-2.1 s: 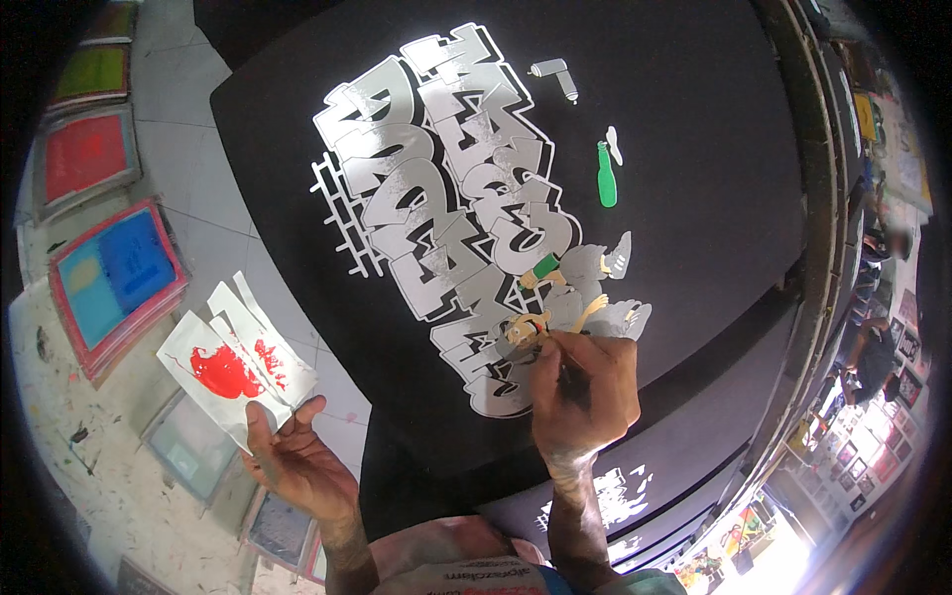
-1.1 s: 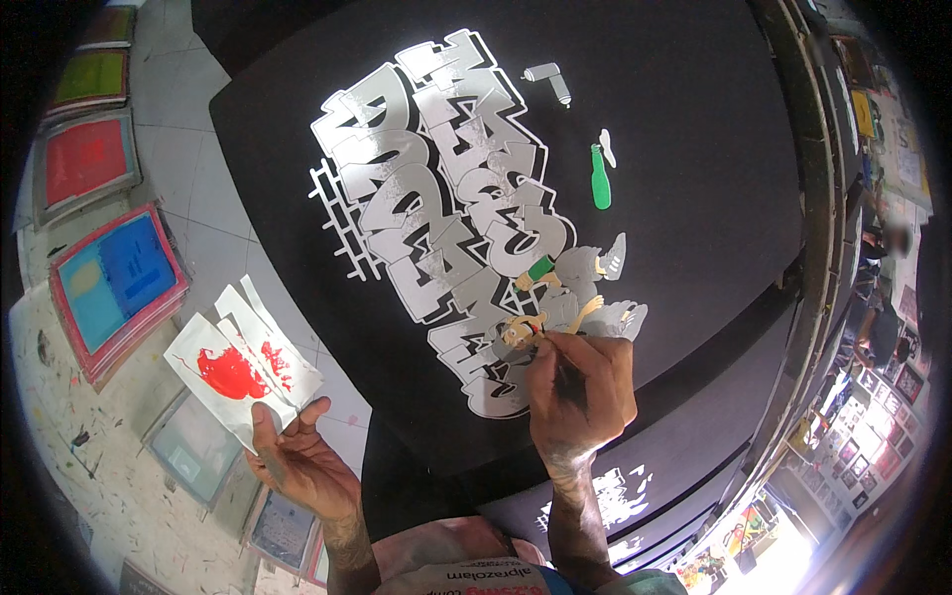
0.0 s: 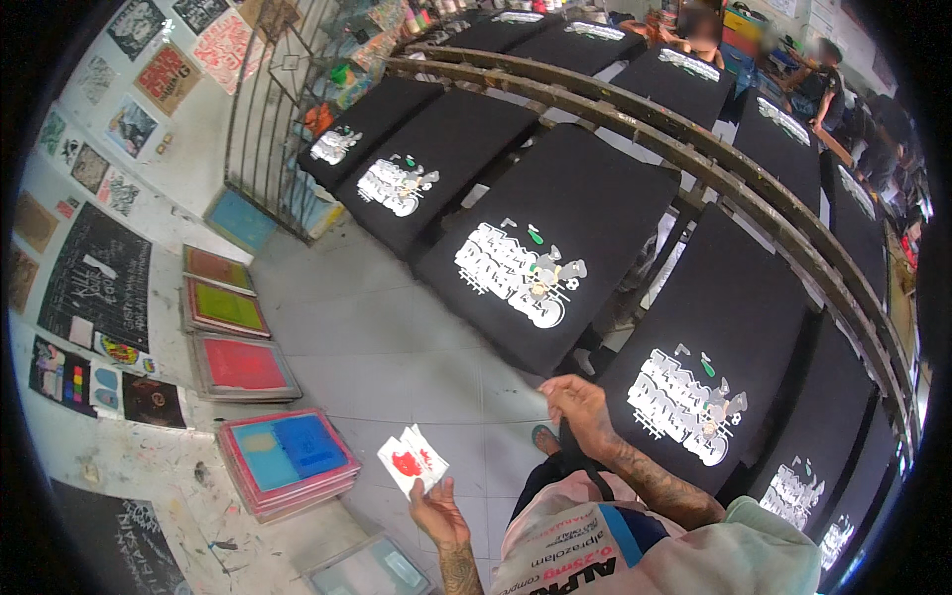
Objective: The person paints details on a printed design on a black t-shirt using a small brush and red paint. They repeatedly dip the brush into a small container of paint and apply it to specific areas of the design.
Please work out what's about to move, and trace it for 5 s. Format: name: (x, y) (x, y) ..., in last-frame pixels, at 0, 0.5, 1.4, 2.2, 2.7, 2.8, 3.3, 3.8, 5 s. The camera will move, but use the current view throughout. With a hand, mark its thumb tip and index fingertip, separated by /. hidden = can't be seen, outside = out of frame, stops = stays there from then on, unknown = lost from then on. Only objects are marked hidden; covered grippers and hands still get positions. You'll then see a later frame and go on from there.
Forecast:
folded white paper with red paint: (412, 461) (478, 459) (613, 486) (650, 508) (715, 556) (713, 570) outside outside outside
thin wooden paint stick: (547, 388) (648, 405) (759, 448) (808, 456) (793, 511) (775, 532) (722, 590) outside (747, 583)
left hand: (414, 481)/(415, 468) (483, 482)/(478, 466) (614, 511)/(609, 498) (644, 534)/(636, 520) (692, 577)/(689, 559) (691, 589)/(690, 571) outside outside outside
right hand: (551, 392)/(543, 393) (650, 409)/(642, 408) (764, 449)/(755, 443) (808, 457)/(805, 445) (790, 516)/(793, 505) (770, 536)/(770, 531) (720, 591)/(711, 591) outside (755, 578)/(744, 577)

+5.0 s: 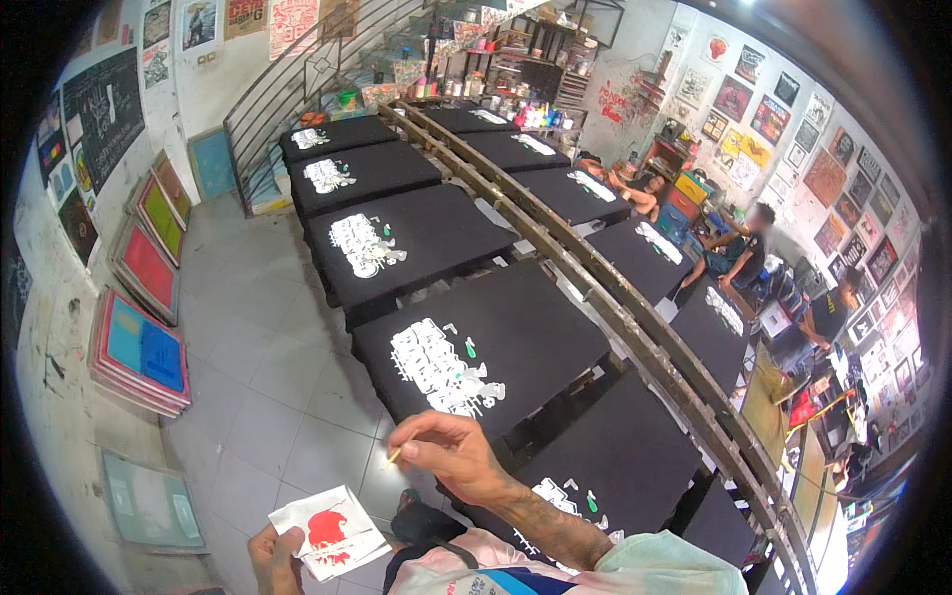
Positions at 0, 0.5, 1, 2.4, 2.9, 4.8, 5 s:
folded white paper with red paint: (330, 531) (319, 537) (292, 499) (318, 459) (322, 454) (205, 554) (198, 550)
thin wooden paint stick: (396, 454) (506, 401) (501, 395) (474, 398) (472, 396) hidden (309, 255)
left hand: (292, 533)/(300, 522) (300, 550)/(301, 540) (280, 508)/(283, 504) (307, 462)/(315, 462) (310, 455)/(315, 456) (196, 571)/(204, 559) (188, 566)/(197, 554)
right hand: (405, 452)/(391, 440) (519, 397)/(511, 395) (507, 395)/(506, 389) (479, 401)/(480, 392) (478, 401)/(478, 391) (203, 386)/(208, 376) (310, 272)/(316, 254)

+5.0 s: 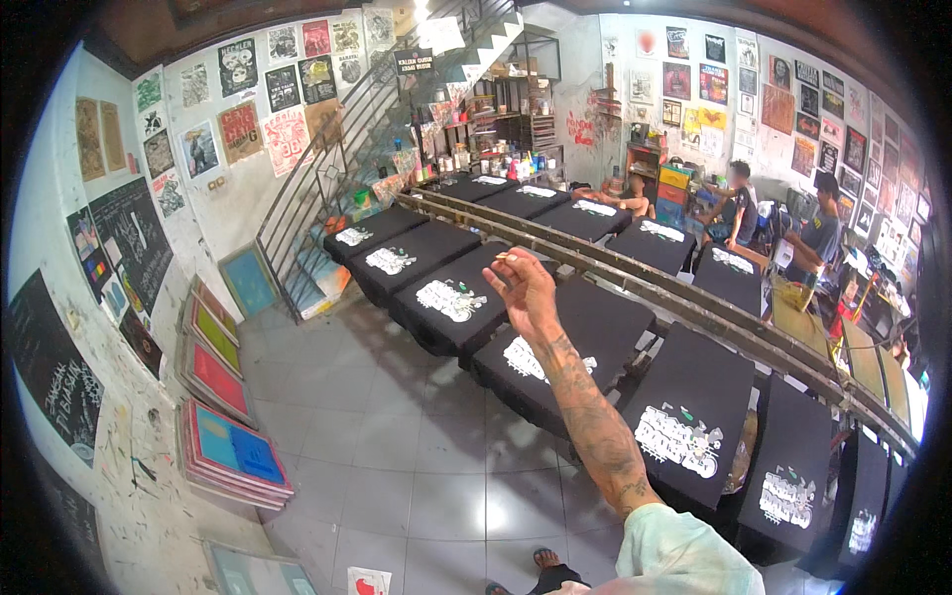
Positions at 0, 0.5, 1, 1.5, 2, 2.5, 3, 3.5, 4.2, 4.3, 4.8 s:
folded white paper with red paint: (369, 583) (382, 552) (456, 535) (470, 517) (449, 498) (417, 547) (378, 587) (349, 563) (364, 578) (361, 580) (374, 571)
thin wooden paint stick: (501, 257) (530, 247) (561, 423) (582, 406) (576, 363) (370, 363) (436, 441) (510, 447) (523, 445) (525, 445) (536, 444)
left hand: outside/(366, 590) (374, 568)/(380, 559) (461, 547)/(455, 538) (473, 532)/(474, 526) (445, 511)/(441, 506) (414, 564)/(411, 561) outside/(374, 587) (334, 574)/(343, 569) (347, 590)/(356, 583) (345, 592)/(353, 586) (360, 581)/(367, 574)
right hand: (506, 264)/(504, 256) (542, 251)/(539, 245) (570, 417)/(565, 415) (589, 403)/(585, 400) (582, 359)/(577, 356) (375, 359)/(371, 357) (440, 446)/(436, 441) (519, 457)/(511, 451) (540, 515)/(529, 511) (541, 512)/(530, 508) (546, 454)/(542, 446)

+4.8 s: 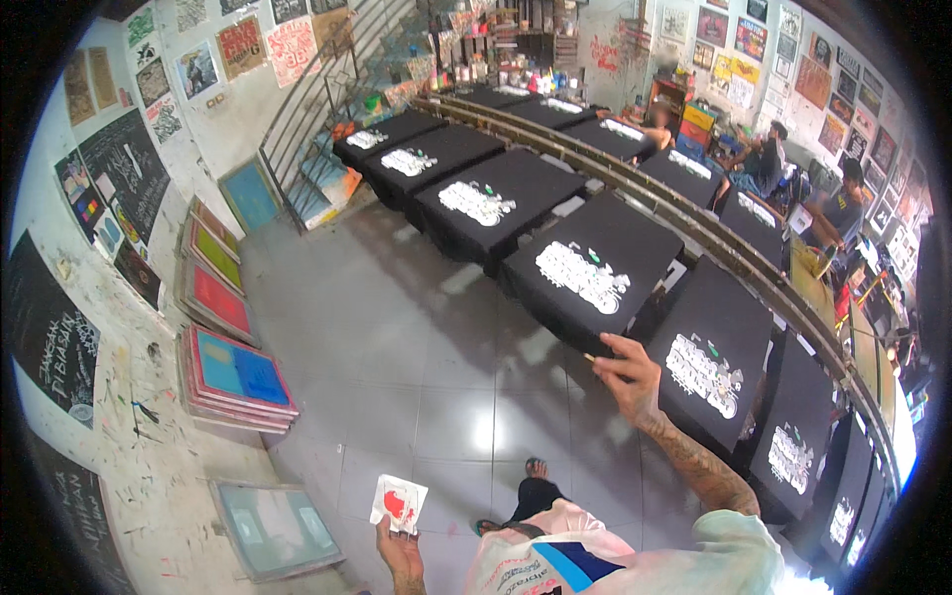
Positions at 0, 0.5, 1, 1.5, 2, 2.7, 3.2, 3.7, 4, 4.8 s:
folded white paper with red paint: (397, 504) (443, 464) (490, 433) (516, 412) (524, 411) stops
thin wooden paint stick: (592, 358) (647, 273) (611, 280) (605, 287) stops
left hand: (383, 517)/(389, 508) (440, 477)/(440, 475) (489, 439)/(488, 440) (513, 412)/(513, 416) (522, 409)/(520, 419) (521, 411)/(520, 417) (523, 411)/(520, 418) stops
right hand: (601, 371)/(600, 361) (653, 272)/(649, 269) (617, 280)/(615, 274) (612, 288)/(608, 281) stops

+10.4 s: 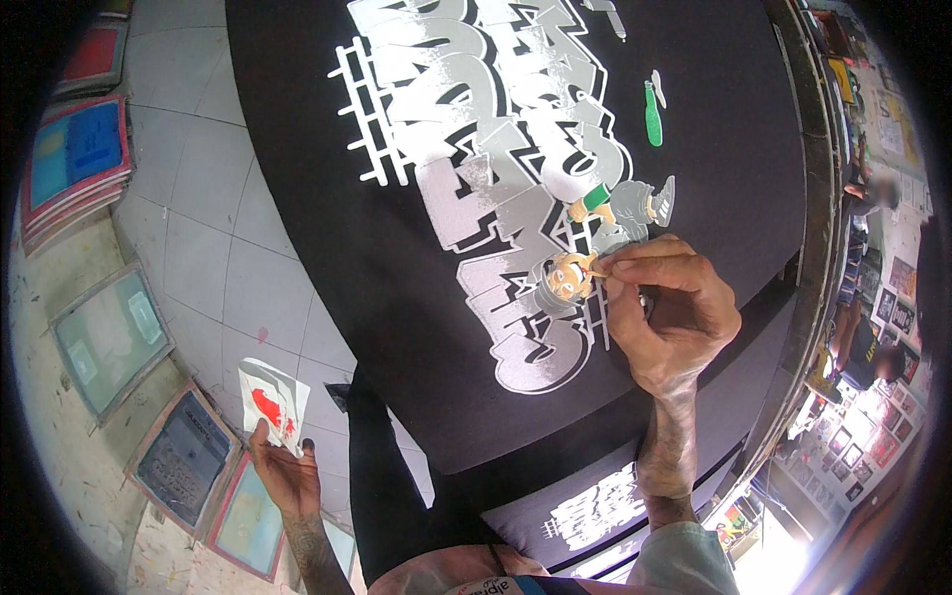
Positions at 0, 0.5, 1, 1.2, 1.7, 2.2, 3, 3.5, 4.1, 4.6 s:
folded white paper with red paint: (272, 405) (272, 402) (272, 402) (271, 402) (271, 402) (270, 404) (285, 420) (313, 476) (301, 499) (301, 502)
thin wooden paint stick: (598, 274) (596, 273) (596, 272) (597, 274) (598, 276) (592, 279) (654, 275) (324, 497) (314, 501) (314, 508)
left hand: (255, 429)/(268, 412) (257, 428)/(269, 410) (255, 429)/(268, 412) (255, 427)/(268, 410) (255, 428)/(267, 410) (253, 427)/(266, 410) (247, 454)/(249, 428) (275, 509)/(290, 478) (262, 536)/(289, 496) (265, 536)/(279, 494)
right hand: (614, 285)/(622, 269) (613, 283)/(619, 271) (612, 284)/(620, 267) (612, 285)/(622, 270) (612, 286)/(620, 270) (606, 294)/(617, 275) (674, 283)/(687, 272) (365, 514)/(328, 517) (348, 505)/(315, 515) (343, 509)/(315, 521)

